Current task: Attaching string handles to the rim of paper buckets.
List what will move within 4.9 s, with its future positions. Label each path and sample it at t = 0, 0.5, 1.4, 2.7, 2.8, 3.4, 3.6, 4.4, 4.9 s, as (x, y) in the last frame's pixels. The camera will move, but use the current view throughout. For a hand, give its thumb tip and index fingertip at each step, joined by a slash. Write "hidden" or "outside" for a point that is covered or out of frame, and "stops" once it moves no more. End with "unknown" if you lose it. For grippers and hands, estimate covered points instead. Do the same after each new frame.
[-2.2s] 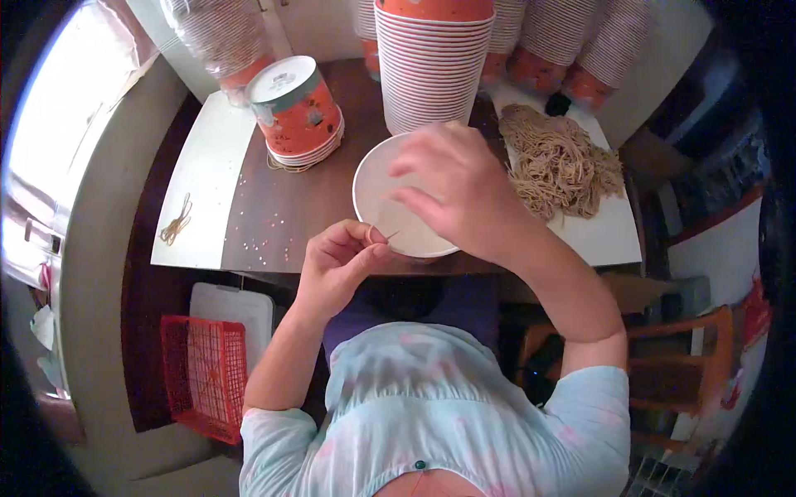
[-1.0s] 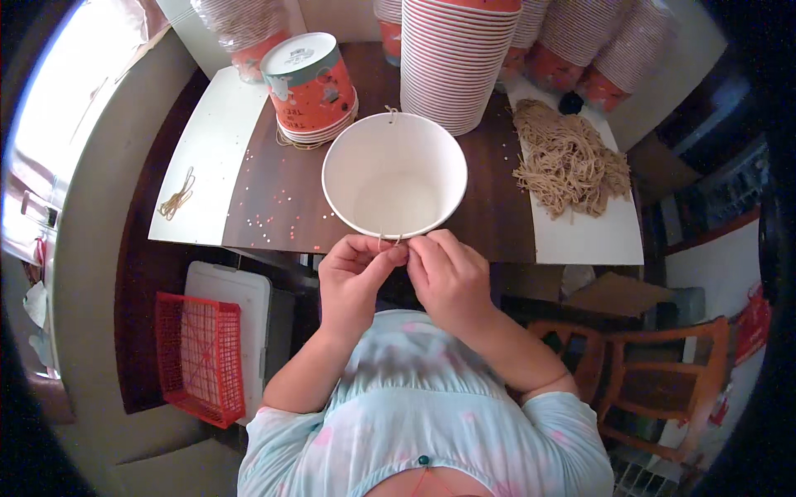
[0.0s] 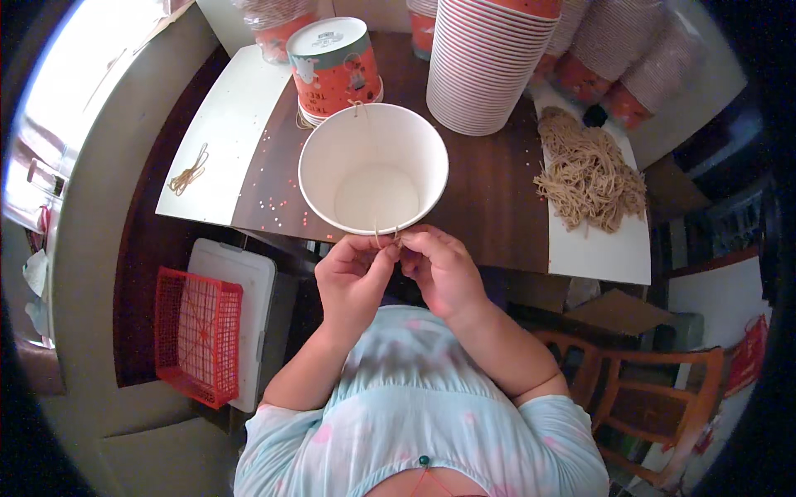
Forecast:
piece of tan twine: (379, 237) (384, 235) (375, 225) (371, 221) (371, 221) (369, 213) (367, 210) (362, 196) (356, 196)
left hand: (390, 248)/(386, 242) (393, 250)/(387, 234) (376, 244)/(376, 239) (374, 236)/(375, 232) (374, 236)/(375, 232) (374, 233)/(376, 229) (372, 233)/(377, 230) (370, 236)/(367, 230) (363, 246)/(355, 245)
right hand: (409, 233)/(398, 231) (409, 233)/(396, 235) (394, 227)/(380, 230) (396, 230)/(389, 230) (395, 230)/(389, 230) (396, 231)/(403, 230) (399, 228)/(405, 227) (392, 242)/(397, 218) (384, 232)/(387, 223)

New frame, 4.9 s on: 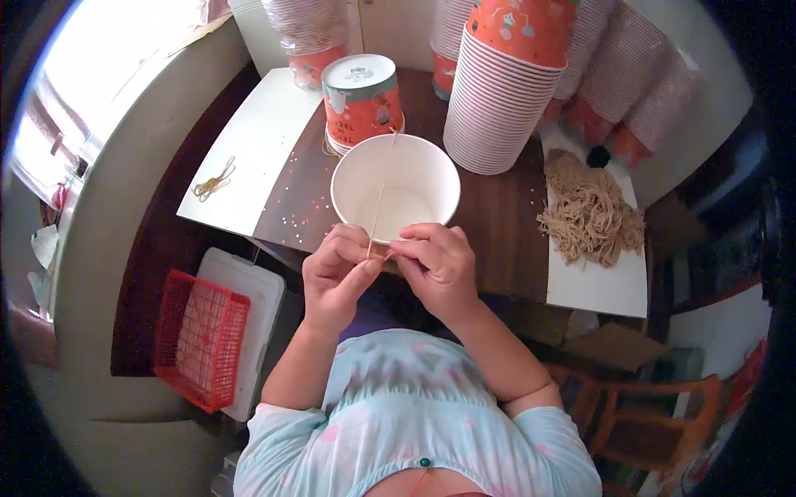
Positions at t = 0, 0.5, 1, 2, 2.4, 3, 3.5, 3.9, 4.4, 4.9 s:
orange paper bucket with white inside: (394, 189) (402, 182) (413, 187) (356, 70) (359, 91) stops
orange paper bucket with white inside: (520, 30) (520, 30) (520, 30) (520, 30) (520, 30) outside outside (577, 68) (472, 201) (460, 213)
piece of tan twine: (376, 220) (369, 223) (427, 140) hidden hidden hidden hidden hidden hidden hidden
left hand: (379, 263)/(372, 262) (360, 258)/(359, 261) (302, 213)/(320, 203) (350, 112)/(312, 75) (357, 129)/(320, 95) (529, 72)/(454, 19) (528, 74)/(459, 24) (486, 94)/(472, 75) (418, 202)/(411, 166) (416, 176)/(419, 161)
right hand: (397, 254)/(400, 247) (401, 245)/(401, 234) (432, 152)/(443, 141) (366, 84)/(385, 55) (461, 37)/(482, 13) outside outside (654, 106)/(634, 92) (526, 204)/(518, 192) (522, 172)/(520, 167)

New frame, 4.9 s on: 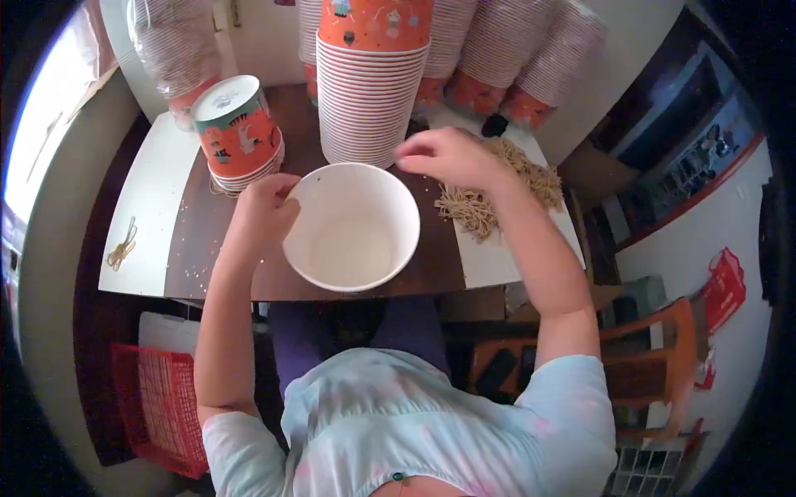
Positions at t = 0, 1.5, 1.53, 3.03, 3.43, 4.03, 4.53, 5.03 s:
piece of tan twine: hidden (472, 99) (476, 92) (359, 218) (365, 224) (351, 134) (418, 184) (323, 207)
left hand: (297, 202)/(298, 184) (317, 175)/(314, 156) (320, 169)/(317, 151) (345, 218)/(353, 228) (354, 224)/(359, 233) (335, 150)/(331, 138) (306, 178)/(304, 155) (296, 205)/(304, 198)
right hand: (408, 166)/(406, 161) (486, 92)/(486, 98) (493, 75)/(491, 82) (366, 225)/(368, 215) (375, 230)/(377, 219) (366, 139)/(367, 129) (390, 120)/(385, 117) (327, 209)/(331, 212)

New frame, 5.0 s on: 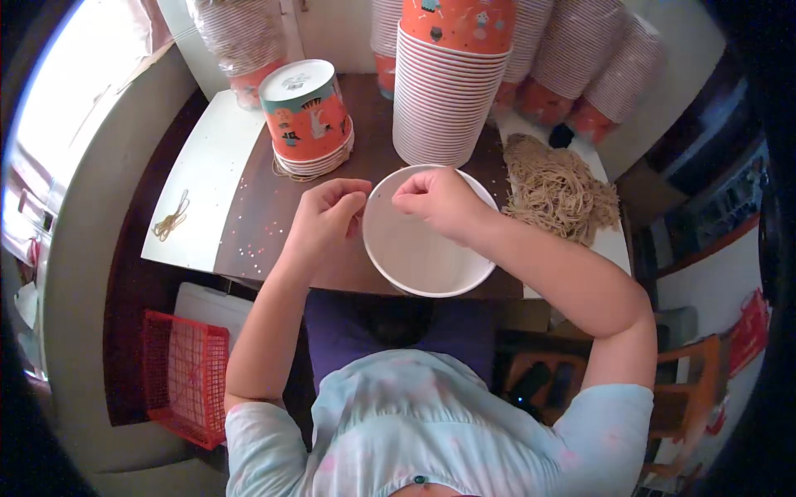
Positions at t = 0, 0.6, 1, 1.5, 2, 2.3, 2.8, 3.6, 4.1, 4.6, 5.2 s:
orange paper bucket with white inside: (430, 232) (429, 233) (430, 233) (431, 233) (429, 234) (429, 234) (429, 234) (429, 234) (429, 232) (437, 228) (415, 189)
piece of tan twine: (391, 200) (387, 196) (385, 196) (386, 197) (389, 196) (393, 205) (391, 204) (385, 197) (383, 196) (379, 204) (426, 240)
left hand: (363, 195)/(372, 189) (365, 195)/(375, 191) (368, 195)/(377, 192) (371, 198)/(380, 195) (374, 196)/(377, 203) (388, 201)/(385, 217) (383, 212)/(381, 213) (361, 194)/(366, 184) (365, 198)/(372, 188) (367, 211)/(372, 207) (371, 242)/(383, 246)
right hand: (395, 203)/(397, 206) (391, 198)/(396, 204) (390, 195)/(394, 203) (389, 194)/(393, 203) (399, 197)/(399, 199) (399, 204)/(401, 204) (397, 206)/(400, 210) (392, 200)/(399, 206) (387, 196)/(398, 206) (385, 200)/(392, 209) (431, 250)/(430, 233)

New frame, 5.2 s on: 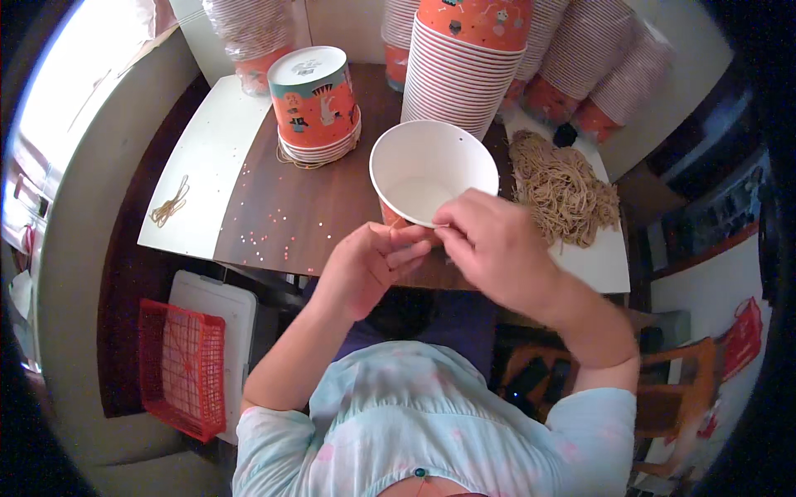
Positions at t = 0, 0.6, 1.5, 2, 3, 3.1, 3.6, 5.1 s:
orange paper bucket with white inside: (433, 176) (429, 188) (419, 188) (417, 185) (398, 186) stops
piece of tan twine: (439, 229) (411, 252) (411, 257) (410, 249) (396, 256) (397, 255) (397, 253) (402, 249)
left hand: (382, 229)/(394, 234) (408, 274)/(410, 269) (402, 269)/(406, 250) (402, 263)/(402, 261) (389, 265)/(394, 265) (388, 262)/(392, 262) (385, 260)/(388, 258) (392, 264)/(391, 256)
right hand: (446, 239)/(446, 222) (417, 268)/(423, 260) (415, 278)/(420, 272) (419, 256)/(422, 249) (404, 256)/(394, 256) (408, 250)/(395, 251) stops

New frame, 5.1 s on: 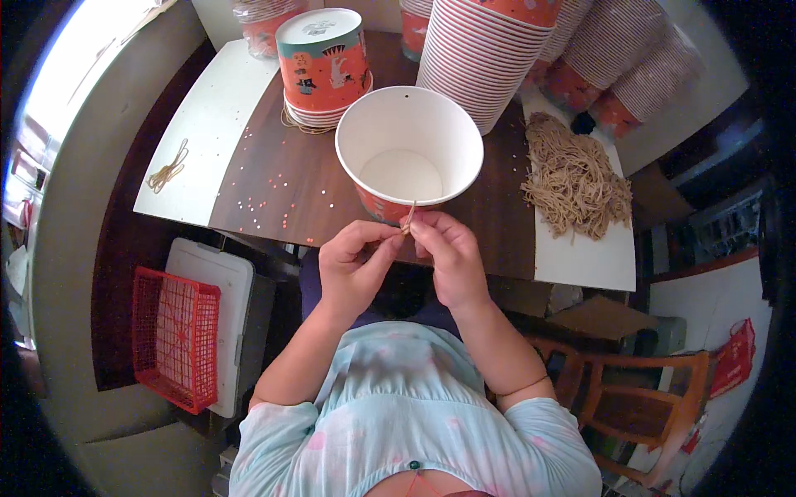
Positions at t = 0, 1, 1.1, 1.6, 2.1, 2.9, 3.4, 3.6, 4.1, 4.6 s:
orange paper bucket with white inside: (408, 152) (398, 153) (398, 152) (400, 152) (394, 149) (444, 170) (458, 171) stops
piece of tan twine: (408, 225) (406, 220) (406, 218) (400, 218) (400, 247) (403, 238) (391, 243) (405, 255) (402, 246) (421, 240)
left hand: (396, 240)/(395, 232) (387, 229)/(386, 224) (387, 227)/(386, 222) (385, 236)/(389, 230) (394, 289)/(399, 284) (296, 274)/(300, 283) (392, 181)/(422, 220) (388, 226)/(414, 244) (386, 249)/(396, 207) (418, 249)/(429, 210)
right hand: (415, 224)/(405, 222) (423, 222)/(435, 222) (425, 222)/(438, 222) (431, 219)/(440, 210) (407, 233)/(402, 225) (516, 221)/(515, 184) (433, 203)/(429, 199) (451, 204)/(451, 200) (416, 252)/(412, 246) (411, 276)/(402, 182)

